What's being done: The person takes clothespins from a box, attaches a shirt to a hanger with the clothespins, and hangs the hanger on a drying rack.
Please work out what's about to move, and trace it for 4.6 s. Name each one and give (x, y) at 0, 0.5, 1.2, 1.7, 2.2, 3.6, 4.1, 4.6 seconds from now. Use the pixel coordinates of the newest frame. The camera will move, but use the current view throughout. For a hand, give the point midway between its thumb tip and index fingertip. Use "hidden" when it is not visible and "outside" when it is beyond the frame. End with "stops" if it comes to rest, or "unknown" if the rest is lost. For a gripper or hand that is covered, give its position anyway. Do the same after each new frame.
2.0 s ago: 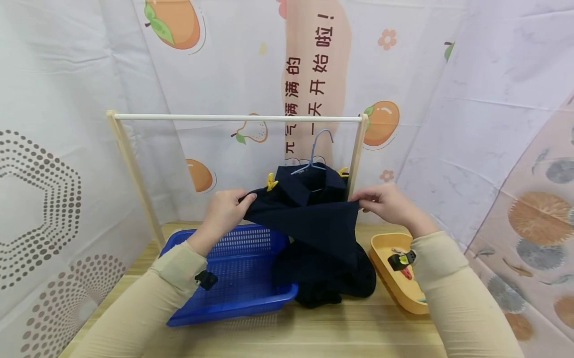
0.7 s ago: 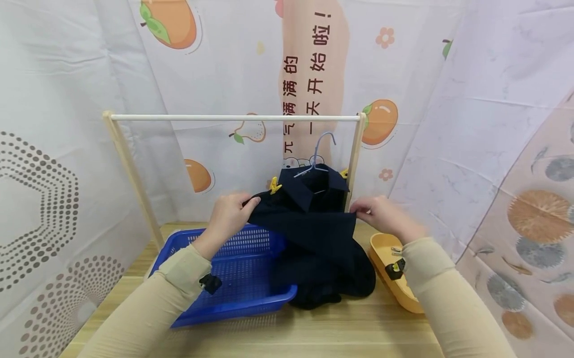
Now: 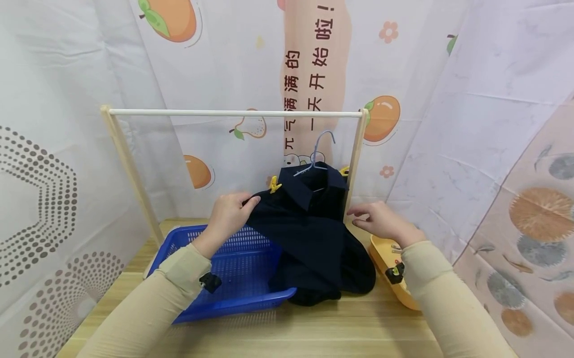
right hand: (350, 219) (349, 213) (338, 230) (321, 250) (309, 268) (297, 279) (303, 270) (311, 259)

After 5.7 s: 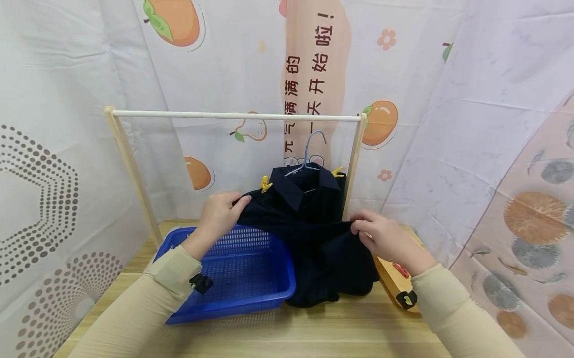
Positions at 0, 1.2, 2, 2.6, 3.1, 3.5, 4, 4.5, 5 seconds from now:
dark navy shirt: (314, 236) (311, 237) (308, 238) (308, 238) (308, 239) (307, 246) stops
right hand: (356, 234) (345, 261) (329, 278) (332, 272) (337, 253) (342, 231) (349, 205) (357, 185) (360, 175)

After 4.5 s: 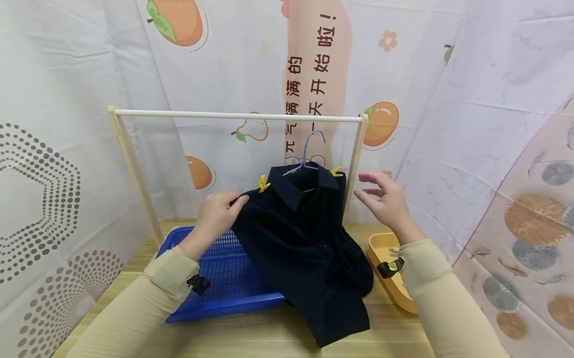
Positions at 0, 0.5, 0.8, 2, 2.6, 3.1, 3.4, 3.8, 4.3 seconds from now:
dark navy shirt: (308, 247) (308, 247) (308, 247) (307, 246) (305, 243) (303, 236) (303, 232) stops
light blue wire hanger: (303, 163) (304, 164) (303, 164) (303, 164) (299, 153) (298, 139) (301, 134) (293, 124) (297, 129)
yellow clothespin: (264, 183) (263, 183) (263, 183) (262, 184) (259, 173) (258, 158) (261, 153) (255, 144) (262, 148)
yellow clothespin: (336, 171) (337, 171) (337, 171) (335, 171) (336, 162) (337, 147) (341, 143) (332, 131) (331, 136)
right hand: (358, 185) (361, 175) (360, 173) (350, 179) stops

